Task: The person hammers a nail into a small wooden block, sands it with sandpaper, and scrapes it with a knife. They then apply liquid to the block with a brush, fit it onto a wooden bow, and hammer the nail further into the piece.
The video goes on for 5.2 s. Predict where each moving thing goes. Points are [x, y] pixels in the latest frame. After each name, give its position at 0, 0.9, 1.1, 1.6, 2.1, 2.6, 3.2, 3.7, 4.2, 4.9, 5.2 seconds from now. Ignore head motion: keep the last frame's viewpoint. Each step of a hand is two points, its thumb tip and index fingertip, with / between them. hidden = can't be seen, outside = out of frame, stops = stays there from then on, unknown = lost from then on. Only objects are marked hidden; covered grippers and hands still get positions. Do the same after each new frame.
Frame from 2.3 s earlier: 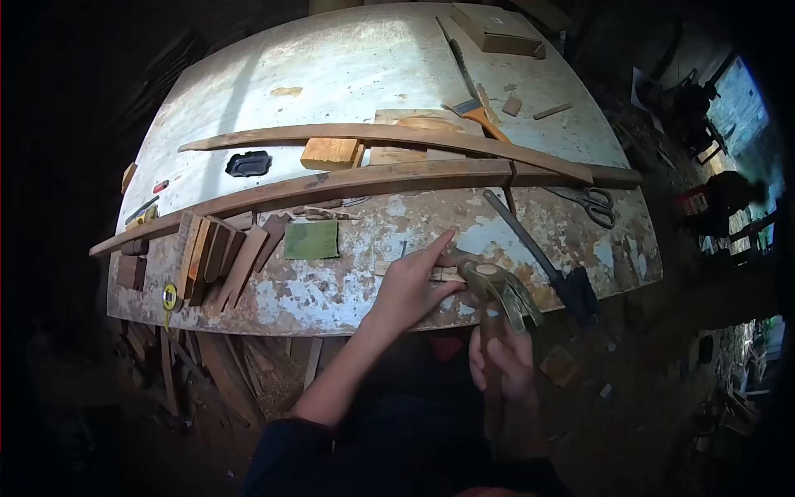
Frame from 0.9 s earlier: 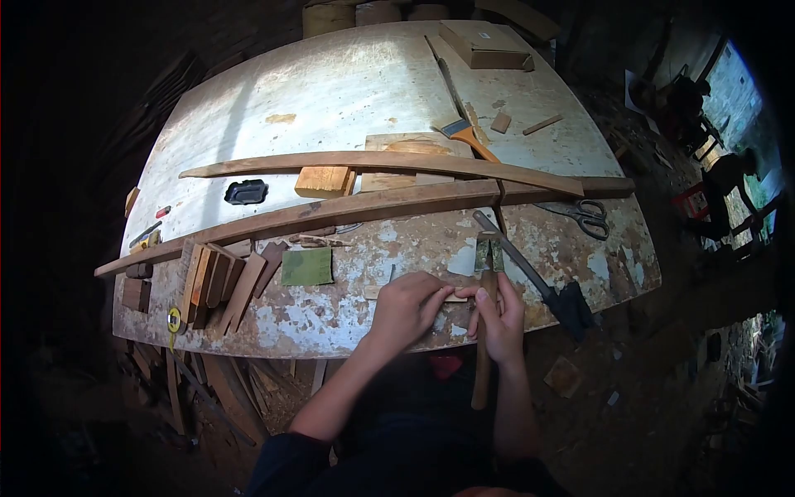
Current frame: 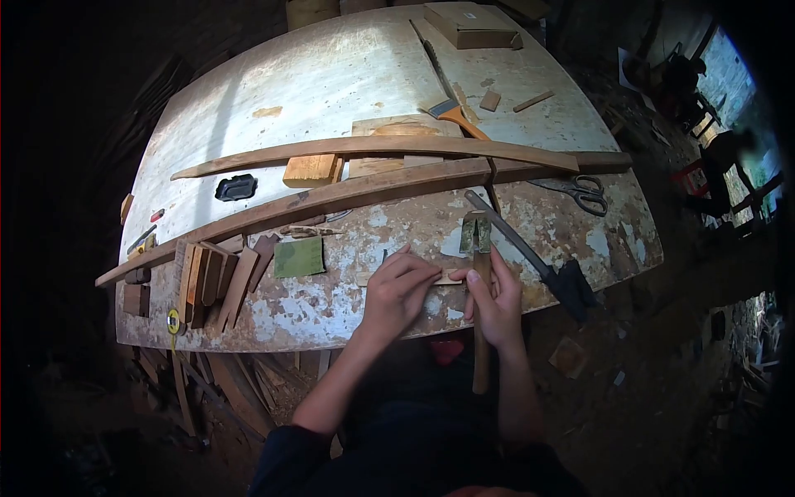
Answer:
claw hammer with wooden handle: [481, 288] [481, 285] [482, 285] [483, 284] [485, 287] [470, 324] [470, 321] [482, 323] [469, 334] stops
left hand: [434, 276]/[437, 271] [428, 270]/[432, 263] [429, 273]/[434, 266] [429, 274]/[436, 267] [430, 275]/[435, 253] [430, 278]/[431, 245] [429, 277]/[431, 243] [429, 278]/[428, 241] [429, 278]/[427, 240] [441, 294]/[423, 227] [438, 294]/[420, 224]
right hand: [471, 272]/[479, 239] [468, 274]/[481, 241] [467, 273]/[481, 240] [468, 274]/[481, 241] [476, 278]/[477, 247] [468, 327]/[454, 292] [478, 315]/[454, 286] [486, 325]/[461, 286] [479, 334]/[455, 295] [488, 342]/[459, 294] [478, 350]/[455, 299]

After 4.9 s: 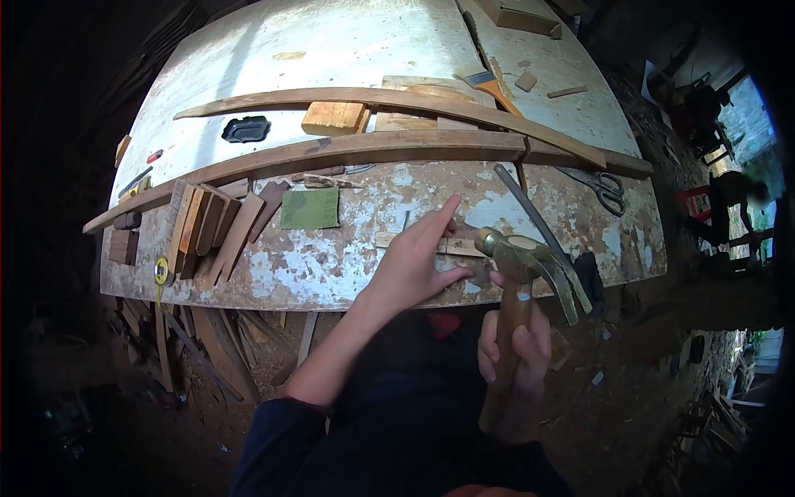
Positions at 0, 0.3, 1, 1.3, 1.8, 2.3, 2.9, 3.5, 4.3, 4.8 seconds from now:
claw hammer with wooden handle: [514, 313] [512, 319] [502, 273] [503, 268] [588, 222] [623, 186] [628, 204] stops
small wooden block: [435, 245] [437, 245] [447, 251] [447, 252] [445, 253] [445, 251] [450, 236] [447, 243] [475, 239] [460, 238]
green sandpaper: [309, 209] [309, 209] [309, 209] [309, 209] [309, 209] [309, 209] [309, 209] [309, 209] [429, 239] [522, 245]
small nail: hidden hidden hidden [461, 232] [441, 230] stops
left hand: [464, 266]/[460, 193] [460, 266]/[457, 189] [456, 236]/[457, 230] [458, 238]/[459, 222] [431, 264]/[433, 225] [416, 260]/[428, 224] [427, 257]/[434, 241] [378, 229]/[375, 211] [414, 273]/[429, 262] [424, 264]/[415, 215]
right hand: [525, 323]/[493, 269] [514, 330]/[486, 274] [500, 249]/[500, 221] [499, 247]/[502, 217] [579, 213]/[600, 193] [618, 181]/[624, 167] [525, 249]/[531, 217] [491, 259]/[488, 237] [489, 270]/[511, 228] [518, 258]/[518, 230]

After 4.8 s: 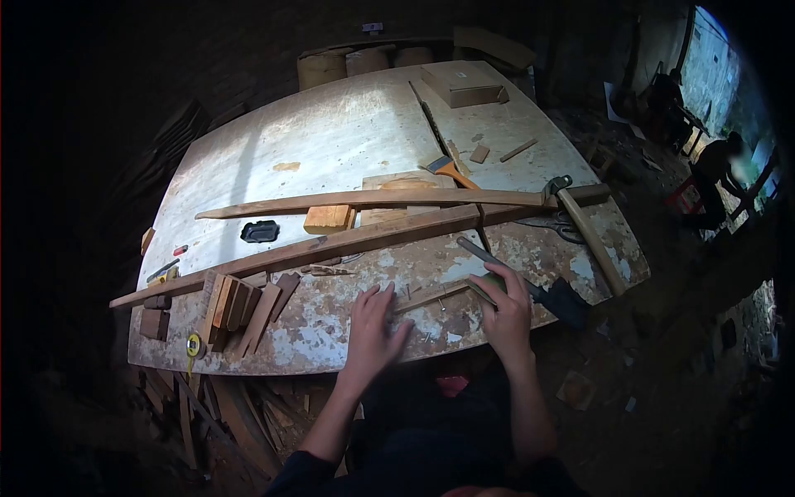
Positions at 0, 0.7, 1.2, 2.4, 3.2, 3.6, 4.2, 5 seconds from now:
small wooden block: [431, 296] [421, 302] [421, 296] [426, 298] [426, 301] [437, 302] [436, 308] [443, 309]
green sandpaper: [484, 291] [457, 284] [459, 278] [475, 267] [467, 278] [467, 283] [473, 281] [487, 273]
left hand: [408, 322]/[392, 284] [411, 322]/[399, 289] [412, 322]/[402, 288] [404, 323]/[394, 291] [410, 325]/[406, 300] [427, 322]/[439, 303] [432, 327]/[414, 287] [435, 331]/[414, 290]
right hand: [483, 302]/[474, 278] [458, 311]/[448, 272] [466, 298]/[451, 268] [478, 290]/[464, 265] [470, 299]/[449, 276] [467, 307]/[450, 284] [469, 305]/[455, 278] [475, 292]/[468, 271]

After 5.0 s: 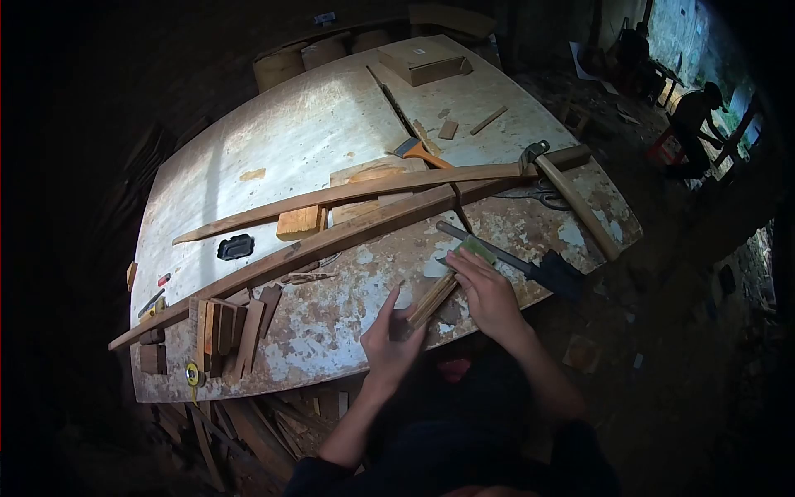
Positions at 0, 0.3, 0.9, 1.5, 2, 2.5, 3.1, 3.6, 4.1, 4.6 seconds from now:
green sandpaper: [471, 256] [463, 260] [429, 289] [462, 263] [424, 301] [439, 284] [440, 281] [452, 267] [451, 266] [443, 264]
right hand: [461, 279]/[450, 257] [453, 287]/[438, 266] [427, 317]/[411, 305] [460, 282]/[449, 264] [424, 333]/[409, 317] [442, 308]/[426, 285] [438, 305]/[425, 283] [443, 290]/[438, 268] [446, 289]/[441, 267] [436, 287]/[429, 264]

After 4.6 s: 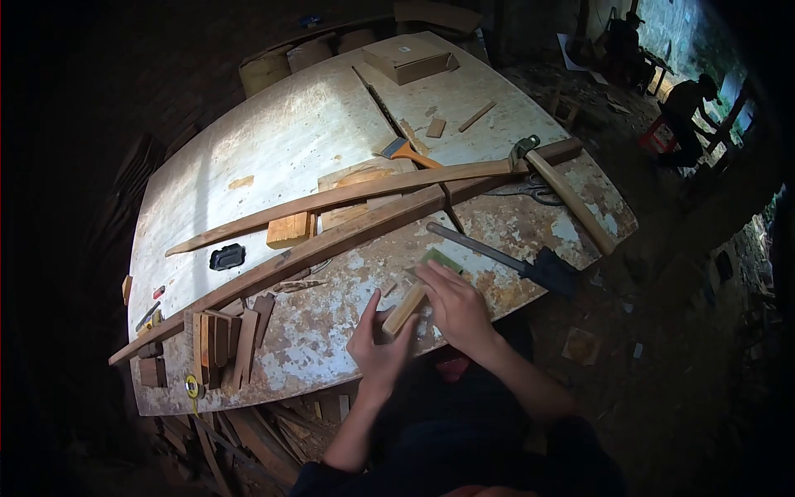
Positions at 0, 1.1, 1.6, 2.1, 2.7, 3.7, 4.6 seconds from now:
small wooden block: [409, 304] [405, 307] [406, 307] [397, 297] [391, 311] stops
green sandpaper: [435, 267] [430, 269] [433, 263] [391, 305] [413, 274] [404, 285] [413, 270]
left hand: [410, 319]/[375, 288] [410, 318]/[377, 290] [402, 330]/[395, 305] [392, 328]/[377, 315] [400, 327]/[382, 312] [399, 328]/[382, 313] [391, 328]/[376, 302]
right hand: [428, 291]/[420, 267] [420, 293]/[413, 273] [428, 281]/[419, 264] [395, 326]/[380, 308] [415, 298]/[402, 279] [413, 304]/[400, 288] [417, 286]/[405, 270]

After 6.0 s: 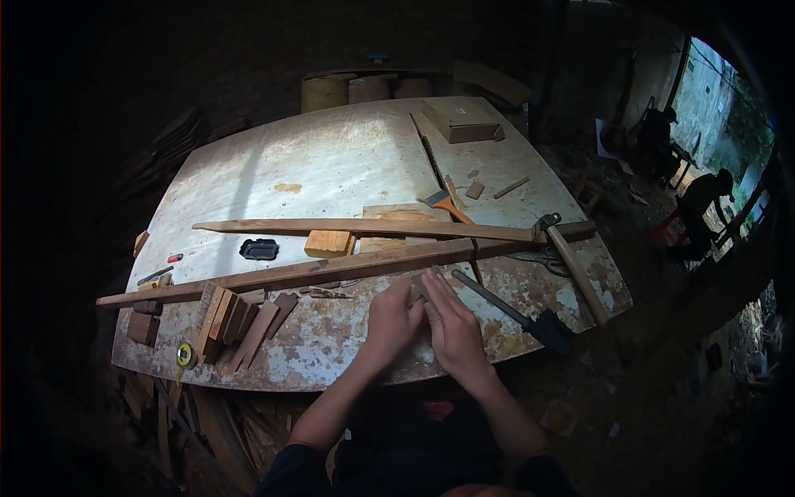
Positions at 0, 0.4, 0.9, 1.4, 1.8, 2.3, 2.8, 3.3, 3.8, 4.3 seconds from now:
small wooden block: [416, 298] [413, 300] hidden hidden hidden hidden hidden [376, 298] [382, 291] [376, 296]
green sandpaper: [426, 282] [417, 274] [397, 275] [390, 270] [380, 279] [382, 278] [386, 278] [376, 275] [405, 282] [388, 293]
left hand: [421, 297]/[413, 297] [417, 305]/[412, 295] [405, 307]/[403, 299] [396, 300]/[392, 295] [392, 296]/[388, 294] [393, 292]/[388, 289] [401, 299]/[392, 299] [395, 291]/[387, 277] stops
right hand: [431, 303]/[429, 272] [424, 298]/[418, 264] [403, 309]/[396, 269] [394, 303]/[379, 267] [384, 308]/[368, 275] [390, 305]/[375, 270] [392, 300]/[383, 268] [401, 301]/[385, 268] [413, 302]/[412, 283] [405, 312]/[381, 278]

